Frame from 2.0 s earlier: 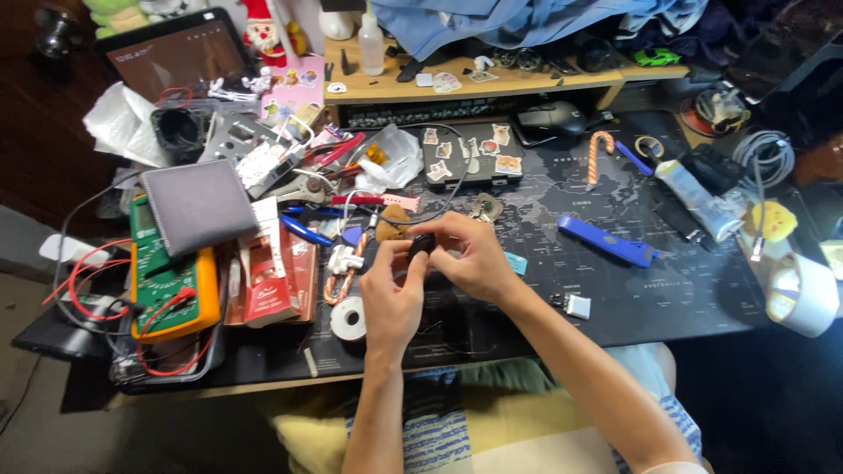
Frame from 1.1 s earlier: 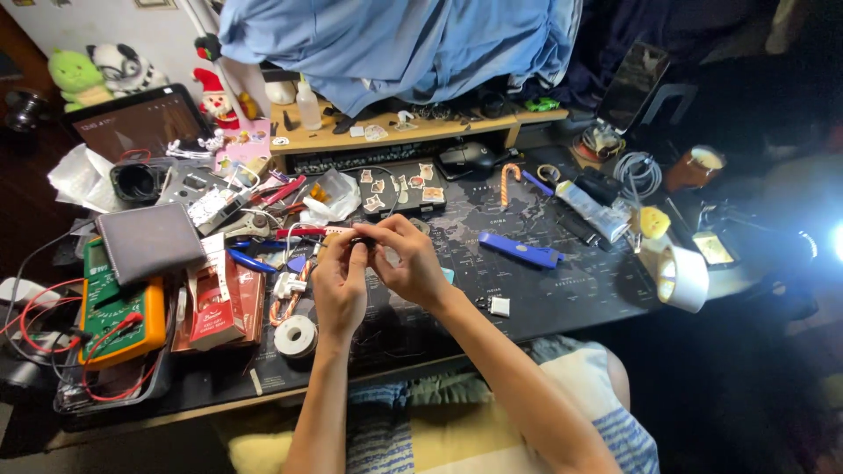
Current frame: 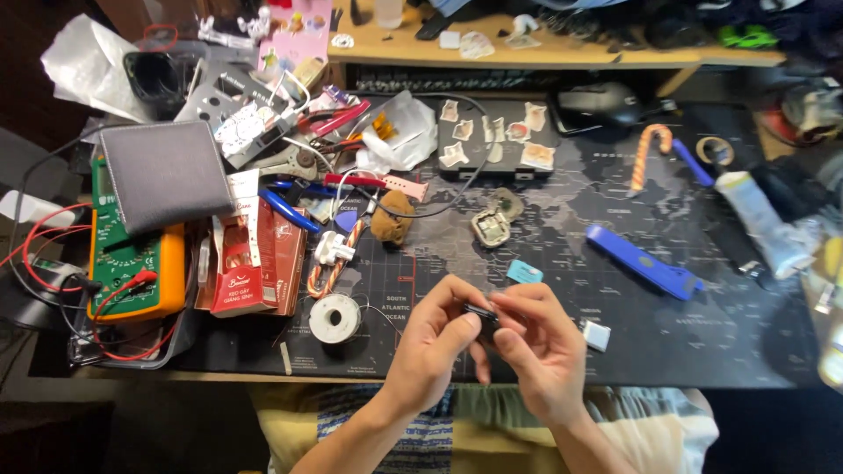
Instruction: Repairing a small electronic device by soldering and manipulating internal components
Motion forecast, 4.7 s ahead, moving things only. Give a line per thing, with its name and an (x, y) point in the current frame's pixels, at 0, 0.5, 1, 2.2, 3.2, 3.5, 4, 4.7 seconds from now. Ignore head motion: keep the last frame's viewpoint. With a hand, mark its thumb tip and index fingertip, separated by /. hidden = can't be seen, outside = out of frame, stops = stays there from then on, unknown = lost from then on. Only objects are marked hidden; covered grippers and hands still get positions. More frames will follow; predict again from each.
black smartwatch body: (481, 320) (495, 310) (492, 307) (425, 261) stops
tiny black circuit connector: (567, 323) (567, 323) (567, 323) (567, 323) (573, 329) (572, 330) (573, 336) (587, 343)
left hand: (479, 317)/(485, 315) (482, 304)/(500, 276) (476, 287)/(500, 262) (555, 320)/(549, 298) (571, 319)/(564, 319) (570, 320)/(563, 321) (570, 326)/(565, 326) (587, 335)/(578, 331)
right hand: (504, 331)/(498, 299) (522, 307)/(513, 284) (520, 307)/(511, 284) (591, 331)/(597, 313) (594, 326)/(593, 314) (595, 327)/(593, 315) (617, 328)/(618, 315) (600, 335)/(598, 337)

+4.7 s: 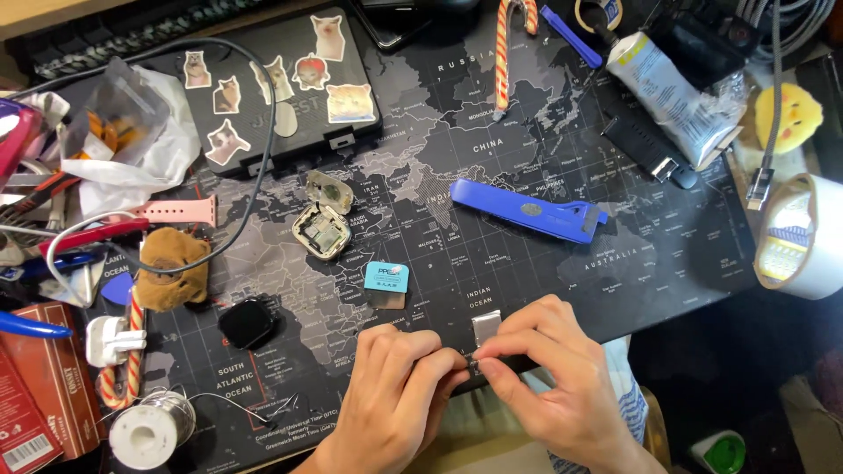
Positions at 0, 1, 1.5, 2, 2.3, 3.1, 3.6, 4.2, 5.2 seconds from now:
soldering iron: hidden hidden hidden hidden (513, 376) (506, 377) (507, 369) (517, 359) (515, 356)
tiny black circuit connector: (473, 365) (439, 345) (423, 335) (412, 328) (402, 331) (399, 334) (401, 334) (398, 331) (395, 329)
left hand: (462, 369)/(455, 360) (433, 346)/(425, 340) (390, 342)/(411, 327) (393, 334)/(399, 332) (382, 329)/(388, 336) (384, 329)/(387, 338) (385, 328)/(387, 337) (379, 330)/(386, 337) (375, 329)/(385, 335)
right hand: (482, 357)/(481, 358) outside unknown

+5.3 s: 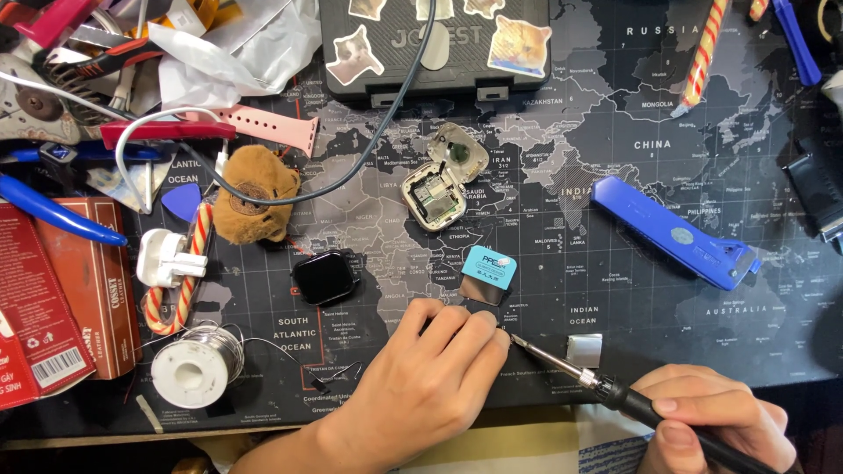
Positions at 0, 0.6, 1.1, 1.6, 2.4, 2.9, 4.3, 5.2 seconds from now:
soldering iron: (623, 399) (643, 403) (635, 411) (628, 411) (630, 414) (629, 413) (701, 387) (695, 385)
tiny black circuit connector: (508, 341) (506, 344) (504, 354) (504, 354) (503, 352) (505, 353) (494, 352) (493, 343)
left hand: (490, 335)/(490, 341) (478, 339)/(489, 333) (488, 346)/(492, 342) (490, 344)/(491, 346) (490, 345)/(491, 347) (490, 345)/(491, 347) (480, 350)/(477, 349) (486, 345)/(482, 341)
right hand: (666, 412)/(661, 404) (691, 417)/(687, 415) (682, 437)/(675, 421) (669, 441)/(666, 425) (669, 445)/(664, 424) (666, 446)/(663, 426) (769, 425)/(748, 400) (759, 416)/(745, 397)

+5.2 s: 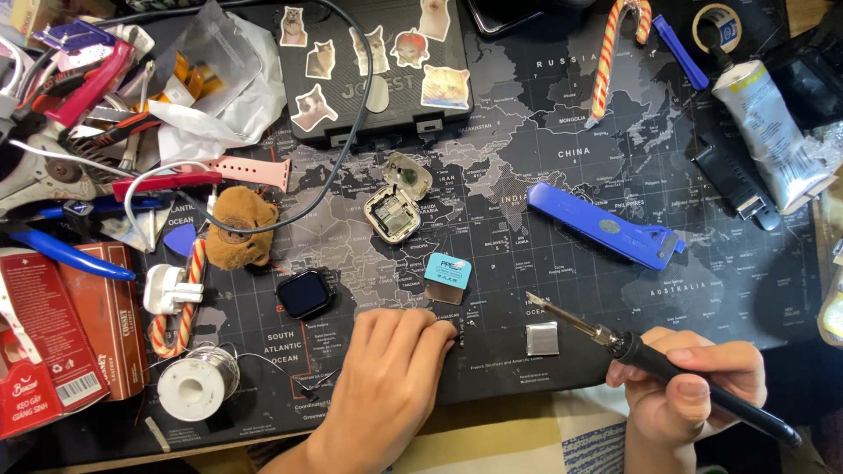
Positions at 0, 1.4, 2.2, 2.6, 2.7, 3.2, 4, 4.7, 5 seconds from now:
black smartwatch body: (303, 294) (294, 304) (331, 363) (327, 371) (327, 373) outside outside outside outside
soldering iron: (639, 354) (658, 314) (649, 332) (651, 330) (650, 334) (644, 332) (641, 360) (648, 368) (650, 376)
left hand: (450, 335)/(447, 333) (323, 320)/(286, 283) (347, 366)/(324, 334) (344, 376)/(325, 341) (340, 378)/(326, 346) outside outside outside outside
right hand: (690, 372)/(684, 360) (693, 330)/(653, 341) (696, 346)/(682, 338) (699, 346)/(687, 326) (698, 348)/(687, 326) (685, 354)/(686, 337) (680, 380)/(673, 357) (677, 381)/(671, 363) (674, 387)/(669, 370)

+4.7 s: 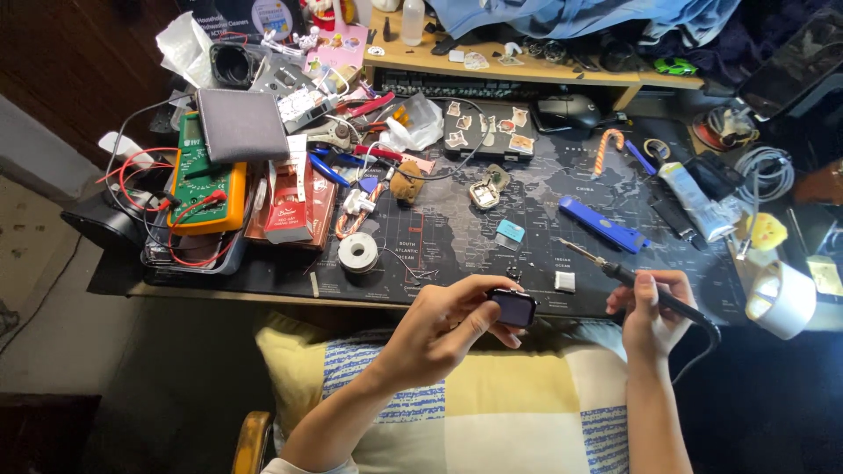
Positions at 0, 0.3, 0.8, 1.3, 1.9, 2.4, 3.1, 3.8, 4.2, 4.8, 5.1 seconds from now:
black smartwatch body: (511, 308) (510, 306) hidden hidden (517, 277) (512, 267) (507, 263) (468, 283) (432, 215) (457, 238) (454, 232)
soldering iron: (628, 278) (629, 277) (625, 277) (628, 278) (627, 276) (628, 279) (628, 282) (637, 284) outside outside hidden
left hand: (496, 310)/(517, 295) (504, 318)/(516, 296) (422, 421)/(433, 409) (422, 432)/(447, 415) (521, 286)/(539, 262) (518, 279)/(528, 254) (512, 268)/(535, 258) (458, 280)/(469, 276) (452, 229)/(436, 201) (439, 222)/(475, 222) (437, 215)/(477, 216)
right hand: (643, 274)/(642, 280) (641, 273)/(640, 279) (639, 270)/(637, 275) (640, 269)/(632, 272) (645, 273)/(637, 276) (648, 277)/(638, 279) (649, 282)/(640, 284) (653, 284)/(650, 287) outside outside (834, 265)/(833, 258)

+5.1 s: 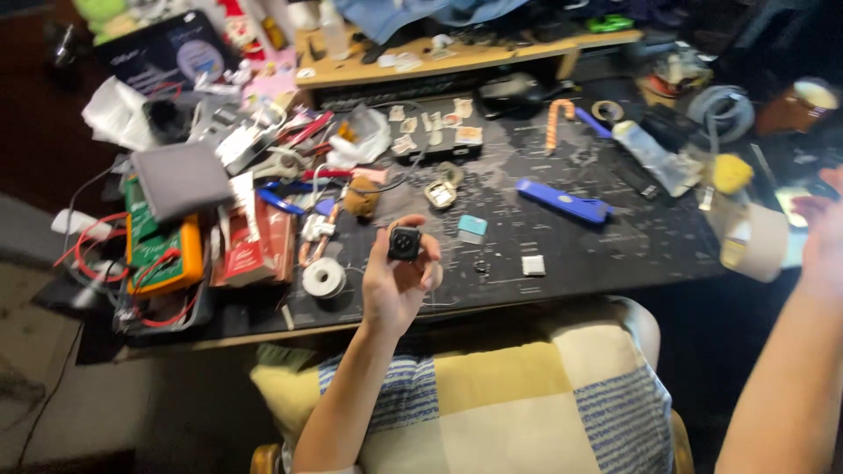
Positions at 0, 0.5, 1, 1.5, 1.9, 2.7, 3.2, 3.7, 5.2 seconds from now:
black smartwatch body: (404, 244) (407, 234) (409, 225) (411, 217) (418, 219) (415, 208) (422, 203) stops
left hand: (384, 230)/(424, 223) (412, 238)/(420, 234) (425, 231)/(416, 224) (417, 223)/(418, 209) (411, 219)/(412, 210) (422, 225)/(407, 202) (431, 219)/(410, 198) (434, 216)/(410, 194) (417, 216)/(413, 186)
right hand: (811, 189)/(809, 183) (632, 204)/(623, 186) (466, 187)/(455, 180) (433, 221)/(420, 189) (421, 234)/(408, 197) (469, 175)/(450, 129) (461, 192)/(444, 132) stops

